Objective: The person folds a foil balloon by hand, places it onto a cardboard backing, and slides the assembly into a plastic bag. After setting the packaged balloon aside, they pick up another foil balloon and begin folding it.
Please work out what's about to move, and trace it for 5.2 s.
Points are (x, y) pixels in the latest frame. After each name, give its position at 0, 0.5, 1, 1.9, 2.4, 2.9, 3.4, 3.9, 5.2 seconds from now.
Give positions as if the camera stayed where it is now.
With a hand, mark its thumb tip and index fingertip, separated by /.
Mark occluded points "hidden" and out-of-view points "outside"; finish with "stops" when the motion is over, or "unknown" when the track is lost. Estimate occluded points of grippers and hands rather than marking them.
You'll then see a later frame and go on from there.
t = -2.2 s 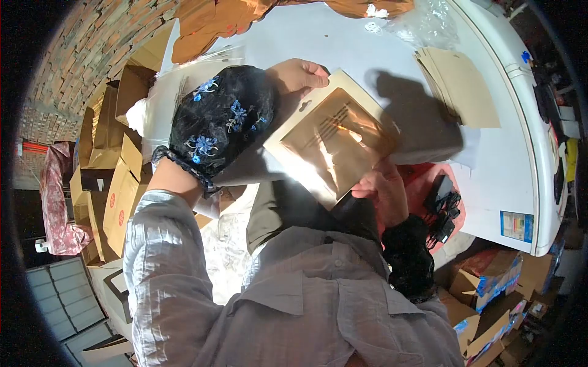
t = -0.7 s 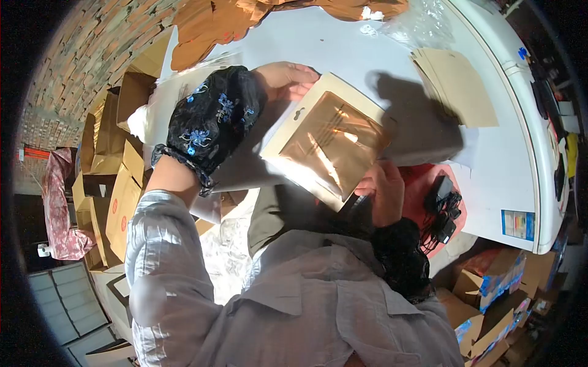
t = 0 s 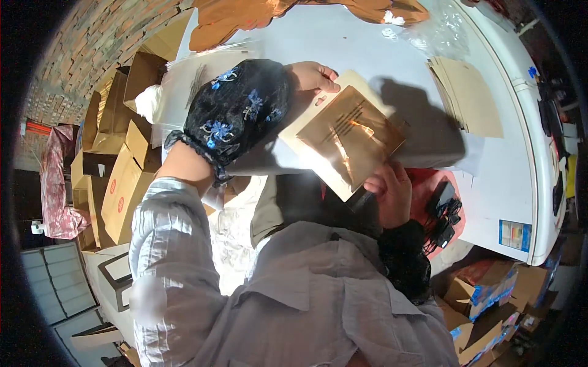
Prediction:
bagged copper foil balloon on cardboard backing: (345, 136) (353, 129) (343, 121) (349, 99) (337, 98) (336, 96) (348, 100) (357, 102) (346, 108)
left hand: (335, 92)/(335, 90) (312, 86)/(312, 82) (301, 157)/(308, 146) (331, 147)/(334, 119) (332, 145)/(329, 116) (329, 144)/(324, 115) (339, 154)/(336, 123) (385, 143)/(380, 120) (375, 141)/(370, 129)
right hand: (384, 165)/(378, 163) (378, 160)/(376, 160) (376, 157)/(371, 157) (414, 34)/(410, 34) (448, 34)/(447, 37) (446, 32)/(449, 37) (460, 97)/(461, 88) (406, 172)/(411, 167) (398, 149)/(403, 140)

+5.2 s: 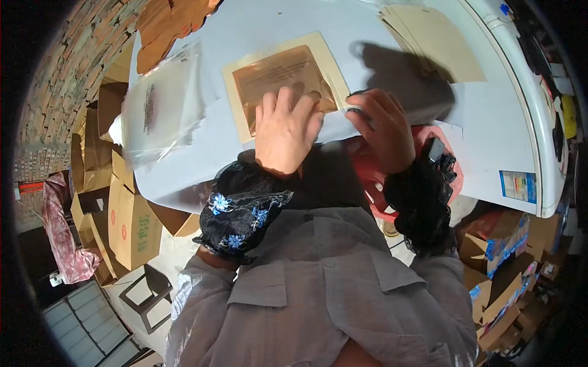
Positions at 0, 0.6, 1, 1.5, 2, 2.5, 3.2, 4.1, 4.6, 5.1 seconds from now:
left hand: (323, 114)/(315, 102) (321, 121)/(310, 102) (302, 157)/(294, 139) (299, 166)/(291, 150) (303, 166)/(295, 150) (303, 170)/(295, 153) (222, 229)/(215, 224) (269, 160)/(252, 136) (264, 157)/(251, 133) (265, 151)/(252, 129)
right hand: (355, 115)/(357, 104) (339, 118)/(335, 102) (324, 121)/(318, 101) (323, 127)/(315, 107) (325, 125)/(313, 106) (325, 125)/(317, 108) (322, 128)/(315, 110) (321, 131)/(314, 111) (328, 137)/(328, 111) (330, 116)/(333, 107)

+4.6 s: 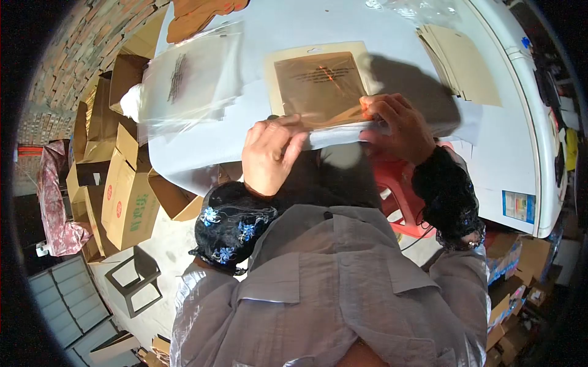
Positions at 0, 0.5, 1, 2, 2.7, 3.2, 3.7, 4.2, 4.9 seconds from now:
bagged copper foil balloon on cardboard backing: (319, 86) (319, 87) (324, 88) (330, 87) (313, 146) (134, 193) (156, 189) (165, 174) (165, 174)
left hand: (302, 144)/(293, 118) (304, 138)/(295, 114) (299, 133)/(291, 111) (297, 140)/(292, 122) (278, 169)/(285, 164) (157, 219)/(163, 213) (168, 200)/(170, 206) (181, 203)/(185, 202) (142, 122)/(133, 109)
right hand: (366, 134)/(371, 109) (370, 115)/(374, 107) (375, 111)/(377, 101) (399, 124)/(405, 103) (389, 161)/(385, 151) (295, 132)/(293, 128) (290, 124)/(288, 125) (284, 120)/(284, 121) (218, 89)/(216, 62)

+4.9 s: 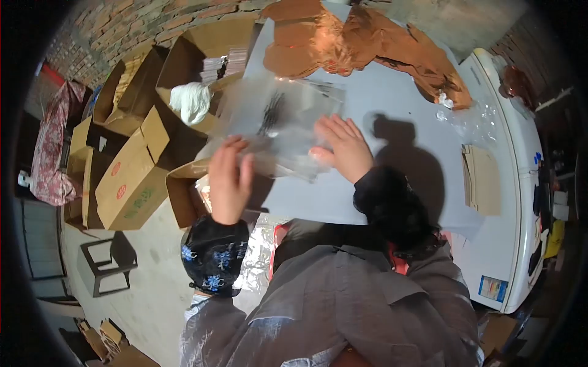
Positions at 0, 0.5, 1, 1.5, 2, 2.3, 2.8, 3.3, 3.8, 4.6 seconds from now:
copper foil letter A balloon: (404, 50) (425, 51) (407, 45) (408, 42) (413, 51) (430, 55) (420, 52) outside outside (394, 146)
left hand: (249, 158)/(241, 138) (301, 121)/(299, 94) (349, 58)/(346, 52) (344, 47)/(338, 42) (376, 65)/(368, 54) (438, 80)/(429, 55) (427, 55)/(421, 51) outside outside (411, 202)/(431, 186)
right hand: (315, 153)/(320, 125) (407, 82)/(412, 69) (430, 73)/(431, 69) (436, 53)/(437, 55) (434, 69)/(436, 70) (438, 63)/(440, 67) (438, 49)/(437, 54) (424, 55)/(423, 59) (428, 59)/(425, 58) (452, 177)/(434, 172)

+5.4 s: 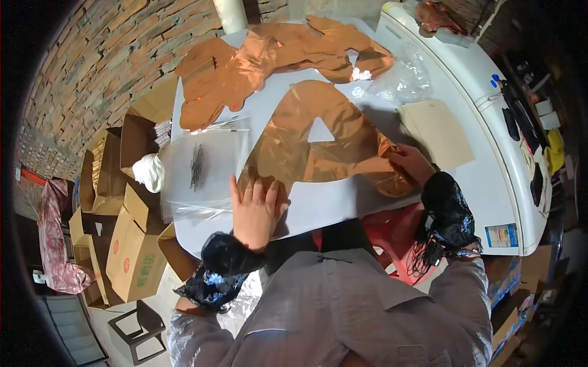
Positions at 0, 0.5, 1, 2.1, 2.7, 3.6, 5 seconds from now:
copper foil letter A balloon: (320, 151) (322, 153) (307, 166) stops
rounded copper foil letter balloon: (213, 81) (213, 81) (213, 81) (212, 81) (203, 78) (200, 78) (196, 83)
left hand: (284, 204)/(275, 179) (286, 222)/(277, 196) (226, 169)/(224, 149) (172, 55)/(166, 56) (201, 110)/(199, 103) (195, 101)/(194, 97) (217, 111)/(208, 104)
right hand: (388, 153)/(389, 159) (394, 138)/(398, 127) (352, 61)/(355, 56) (262, 110)/(254, 96) (263, 106)/(256, 94) (262, 89)/(265, 80) (282, 120)/(265, 114)

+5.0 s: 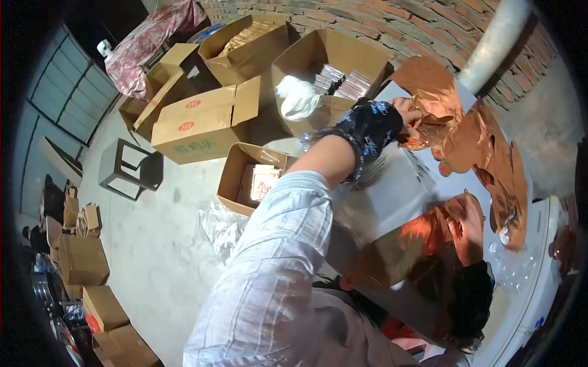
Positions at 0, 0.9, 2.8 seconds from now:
rounded copper foil letter balloon: (430, 103) (436, 109) (439, 53)
left hand: (415, 139)/(414, 125) (430, 105)/(422, 111) unknown
right hand: (455, 222)/(455, 206) (453, 213)/(453, 204) (443, 150)/(443, 135)

